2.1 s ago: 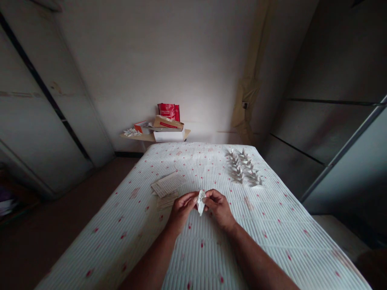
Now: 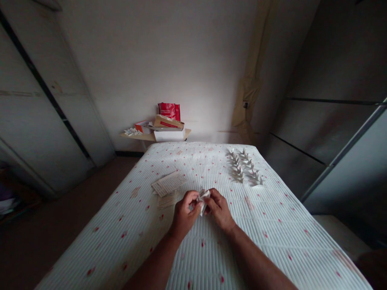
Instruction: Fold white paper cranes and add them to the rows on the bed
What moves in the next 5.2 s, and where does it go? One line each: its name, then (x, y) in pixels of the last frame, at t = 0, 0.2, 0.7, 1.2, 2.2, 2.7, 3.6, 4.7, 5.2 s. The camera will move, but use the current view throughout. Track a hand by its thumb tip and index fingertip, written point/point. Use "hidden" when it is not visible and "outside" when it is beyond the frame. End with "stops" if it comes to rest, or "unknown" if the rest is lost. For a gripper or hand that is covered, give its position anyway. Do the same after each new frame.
left hand: (200, 203)/(200, 197) (200, 204)/(198, 202) (196, 200)/(196, 193) (197, 202)/(196, 189) (193, 197)/(192, 187) (197, 198)/(198, 194) (198, 200)/(197, 200) (198, 199)/(198, 198) (199, 202)/(195, 187)
right hand: (205, 197)/(205, 200) (206, 196)/(206, 200) (203, 201)/(202, 199) (207, 201)/(200, 193) (210, 196)/(211, 185) (204, 195)/(204, 198) (202, 199)/(205, 201) (205, 202)/(201, 202) (205, 196)/(204, 199)

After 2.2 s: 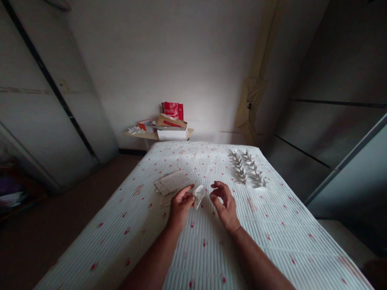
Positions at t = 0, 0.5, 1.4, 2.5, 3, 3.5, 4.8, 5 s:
white paper being folded into a crane: (199, 196) (202, 198) (202, 204) (201, 206) (200, 199) (201, 204) (199, 207) (200, 209)
left hand: (195, 196)/(194, 186) (199, 198)/(200, 194) (201, 200)/(199, 200) (201, 199)/(200, 198) (201, 201)/(197, 187) (201, 207)/(200, 190) (191, 214)/(202, 214) (191, 215)/(202, 214)
right hand: (212, 196)/(213, 185) (206, 195)/(206, 198) (204, 198)/(207, 200) (207, 202)/(203, 202) (207, 195)/(207, 199) (204, 204)/(207, 209) (203, 212)/(200, 210) (202, 217)/(200, 209)

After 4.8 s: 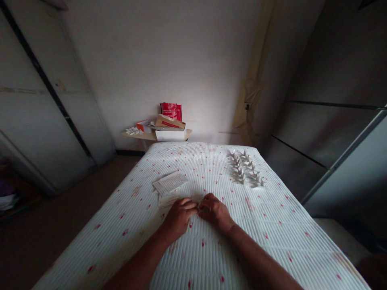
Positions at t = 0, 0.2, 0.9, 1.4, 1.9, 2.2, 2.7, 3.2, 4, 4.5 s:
white paper being folded into a crane: (198, 208) (198, 209) (199, 207) (199, 202) stops
left hand: (190, 214)/(201, 214) (190, 216)/(201, 215) (192, 224)/(201, 224) (198, 218)/(204, 211) (199, 220)/(204, 213) (199, 220)/(203, 214) (197, 220)/(204, 212) (198, 220)/(204, 213) (199, 221)/(204, 214) (202, 221)/(204, 211)
right hand: (202, 213)/(199, 210) (201, 217)/(199, 209) (205, 205)/(200, 208) (205, 203)/(200, 206) (205, 196)/(202, 197) (204, 194)/(203, 195) (205, 195)/(202, 196) (205, 194)/(202, 194) (202, 194)/(203, 194) (205, 197)/(205, 197)

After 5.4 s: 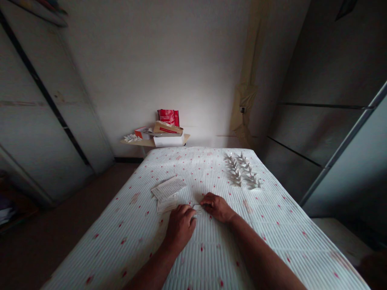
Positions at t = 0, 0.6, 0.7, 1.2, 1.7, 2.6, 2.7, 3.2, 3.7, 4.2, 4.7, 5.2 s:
left hand: (192, 218)/(196, 214) (192, 211)/(196, 212) (190, 210)/(194, 209) (189, 208)/(193, 203) (188, 211)/(195, 209) (194, 214)/(198, 214) (194, 213)/(197, 213) (193, 211)/(195, 213) (190, 209)/(192, 211) (189, 211)/(193, 211) (191, 214)/(194, 217) (192, 214)/(194, 218)
right hand: (204, 207)/(199, 208) (204, 209)/(199, 206) (203, 206)/(200, 207) (202, 204)/(202, 208) (203, 207)/(203, 208) (217, 183)/(210, 185) (224, 181)/(214, 183) (202, 210)/(197, 211) (200, 207)/(199, 211) (201, 212)/(200, 215) stops

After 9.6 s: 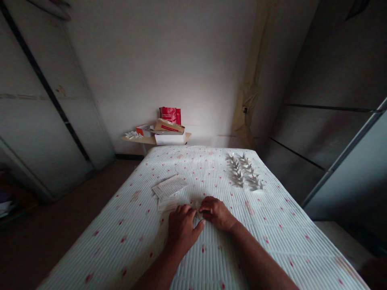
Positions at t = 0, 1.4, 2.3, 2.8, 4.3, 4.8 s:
left hand: (201, 221)/(198, 213) (189, 218)/(198, 210) (194, 216)/(196, 215) (194, 215)/(196, 216) (192, 214)/(195, 216) (192, 211)/(192, 214)

